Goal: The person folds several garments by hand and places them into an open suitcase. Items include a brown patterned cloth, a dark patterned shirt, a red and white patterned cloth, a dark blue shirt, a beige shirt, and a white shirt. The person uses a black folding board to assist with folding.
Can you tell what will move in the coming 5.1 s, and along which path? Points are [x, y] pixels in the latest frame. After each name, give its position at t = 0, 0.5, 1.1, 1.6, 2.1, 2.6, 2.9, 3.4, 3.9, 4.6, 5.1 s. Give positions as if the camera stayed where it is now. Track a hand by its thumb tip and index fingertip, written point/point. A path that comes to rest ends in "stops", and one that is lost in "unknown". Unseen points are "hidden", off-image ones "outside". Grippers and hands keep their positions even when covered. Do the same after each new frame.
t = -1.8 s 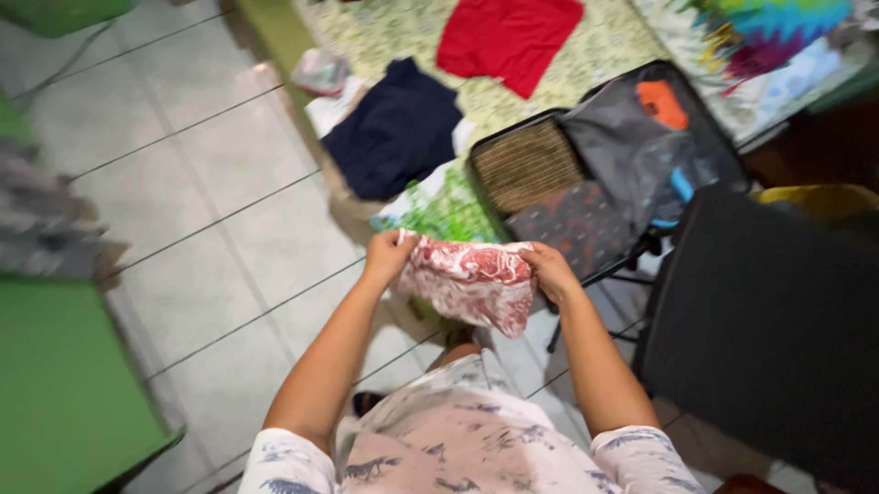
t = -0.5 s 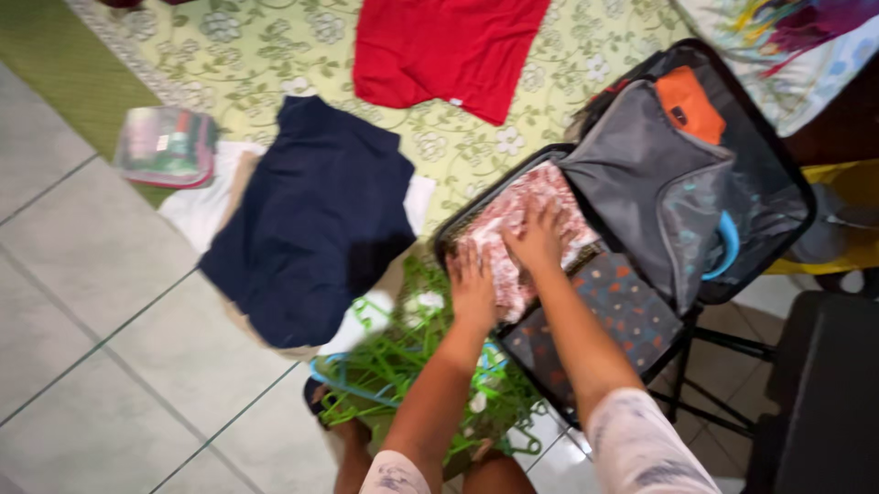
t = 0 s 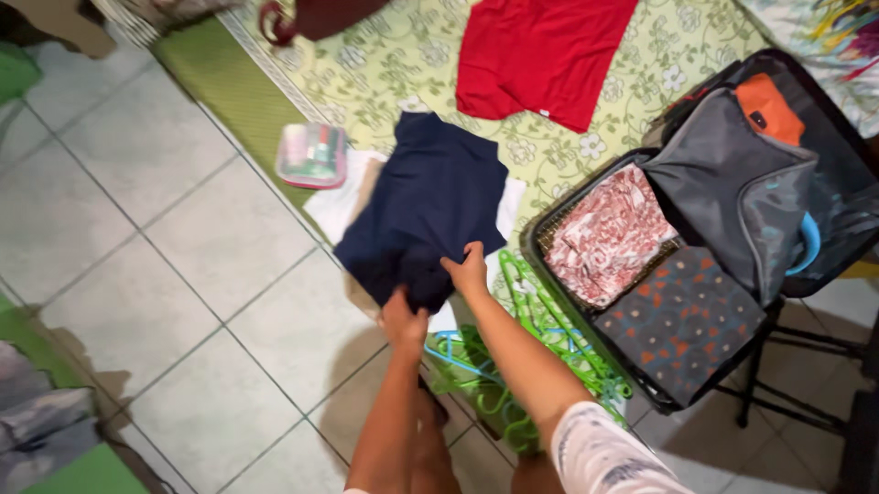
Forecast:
dark blue garment: [426, 213] [415, 248] [445, 432] [572, 397] [559, 433] outside outside outside outside outside outside
left hand: [422, 302]/[399, 281] [341, 268]/[346, 243] [374, 452]/[319, 414] [494, 439]/[475, 436] outside/[512, 459] outside outside outside outside outside outside
right hand: [437, 257]/[465, 248] [453, 328]/[479, 281] [537, 400]/[517, 397] [765, 425]/[762, 415] outside/[755, 467] [629, 382]/[610, 373] outside outside outside outside outside

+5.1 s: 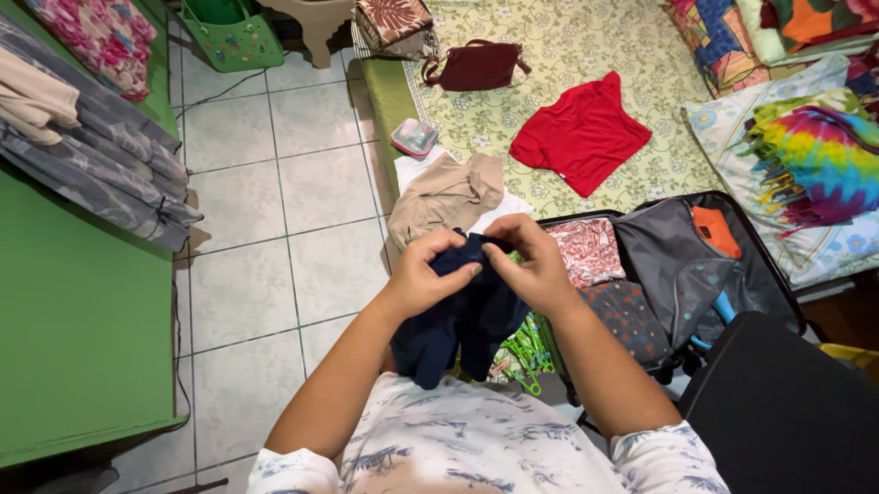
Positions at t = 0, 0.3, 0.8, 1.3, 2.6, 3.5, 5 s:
dark blue garment: [460, 309] [445, 305] [513, 296] [485, 249] [459, 292] [509, 232] [566, 217]
left hand: [475, 271]/[468, 254] [450, 276]/[445, 257] [414, 367]/[446, 314] [366, 216]/[366, 212] [434, 254]/[445, 238] [439, 226]/[449, 211] [535, 260]/[536, 237]
right hand: [487, 252]/[491, 234] [506, 311]/[482, 276] [571, 267]/[561, 256] [615, 245]/[621, 233] [517, 251]/[521, 210] [624, 179]/[585, 155] [612, 233]/[621, 223]

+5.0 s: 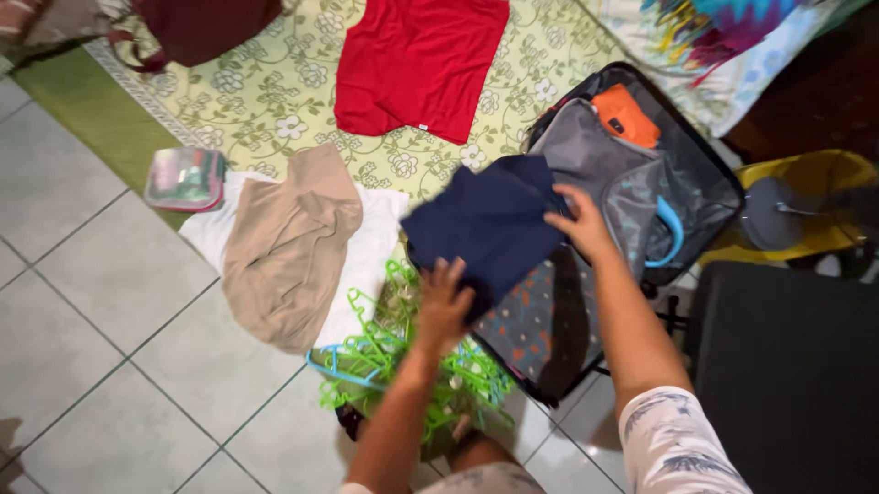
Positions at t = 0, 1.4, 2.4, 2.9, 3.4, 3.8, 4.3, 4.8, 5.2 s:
dark blue garment: [488, 226] [524, 240] stops
beige shirt: [288, 251] [317, 241] [296, 307] [312, 413] [389, 366] [380, 405] [378, 434] [398, 407] [443, 458]
left hand: [481, 316]/[469, 292] [368, 312]/[345, 282] [272, 396]/[290, 385] outside outside outside outside outside outside
right hand: [546, 220]/[551, 200] [370, 263]/[381, 248] [320, 280]/[298, 261] [318, 462]/[276, 450] [486, 422]/[442, 417] [508, 388]/[490, 388] [555, 453]/[515, 438] [519, 409]/[512, 395] outside

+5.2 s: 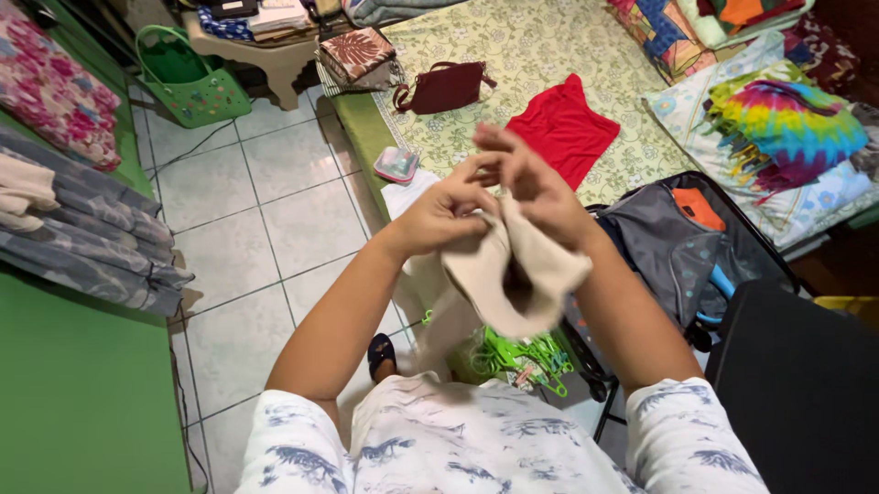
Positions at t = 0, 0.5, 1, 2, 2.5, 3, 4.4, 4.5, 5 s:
beige shirt: [508, 272] [422, 254] [486, 225] [511, 243] [479, 342] [597, 430] [773, 431] [781, 435] [845, 461]
left hand: [483, 229]/[493, 220] [488, 226]/[487, 214] [393, 229]/[400, 218] [435, 251]/[447, 251] [429, 340]/[405, 308] [535, 401]/[502, 347] [722, 458]/[677, 441] [724, 462]/[674, 428] outside/[790, 484]
right hand: [519, 208]/[510, 191] [509, 238]/[511, 213] [591, 198]/[581, 172] [574, 259]/[525, 233] [525, 316]/[520, 304] [647, 361]/[640, 337] [803, 406]/[788, 378] [811, 405]/[801, 381] outside

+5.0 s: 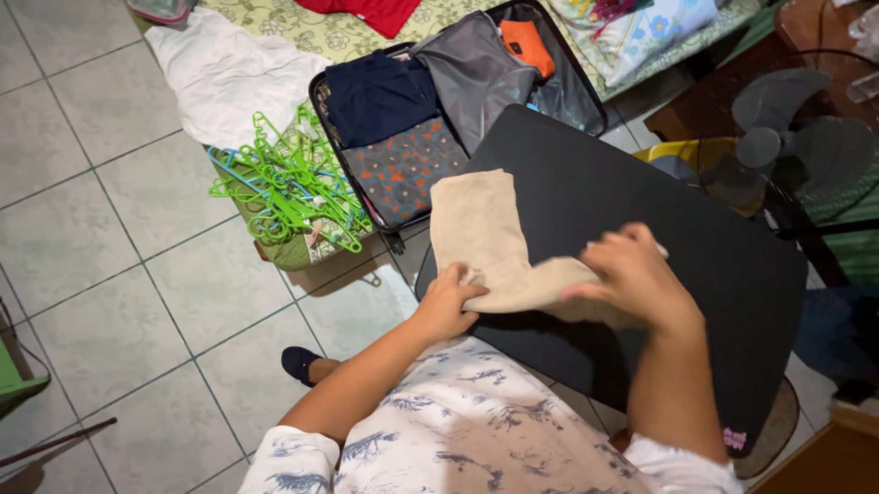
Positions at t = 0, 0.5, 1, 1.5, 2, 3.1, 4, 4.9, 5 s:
beige shirt: [501, 258] [489, 234] [479, 250] [456, 237] [375, 171] [375, 111] [416, 103] stops
white shirt: [231, 77] [231, 77] [231, 77] [231, 77] [231, 77] [231, 77] [254, 81] [84, 55] [108, 79]
left hand: [469, 314]/[482, 289] [465, 273]/[473, 272] [470, 299]/[467, 282] [434, 268]/[429, 261] [284, 163]/[318, 168] [359, 124]/[345, 77] [216, 118]/[212, 131] [25, 62]/[31, 66] [44, 98]/[42, 94]
right hand: [565, 303]/[594, 277] [511, 193]/[531, 174] [520, 263]/[539, 256] [472, 235]/[459, 238] [386, 175]/[382, 172] [370, 102]/[387, 80] [250, 103]/[250, 102] [48, 16]/[38, 13] [54, 55]/[43, 51]

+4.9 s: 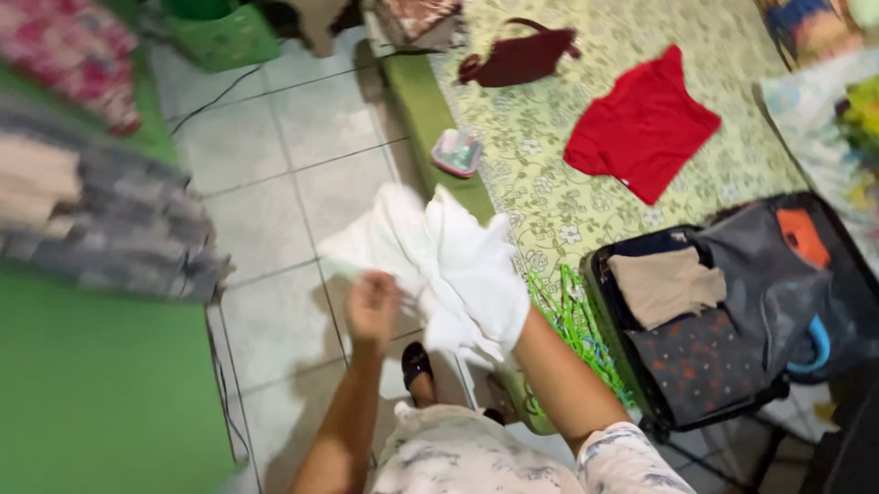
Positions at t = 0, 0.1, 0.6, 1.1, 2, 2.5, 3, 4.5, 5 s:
white shirt: [442, 272] [451, 291] [444, 409] outside outside outside outside outside outside
left hand: [395, 280]/[390, 276] [383, 300]/[368, 282] [361, 427]/[364, 391] outside outside outside outside outside outside
right hand: [452, 256]/[438, 246] [459, 306]/[442, 294] [481, 385]/[475, 384] outside outside outside [529, 466]/[536, 457] outside outside

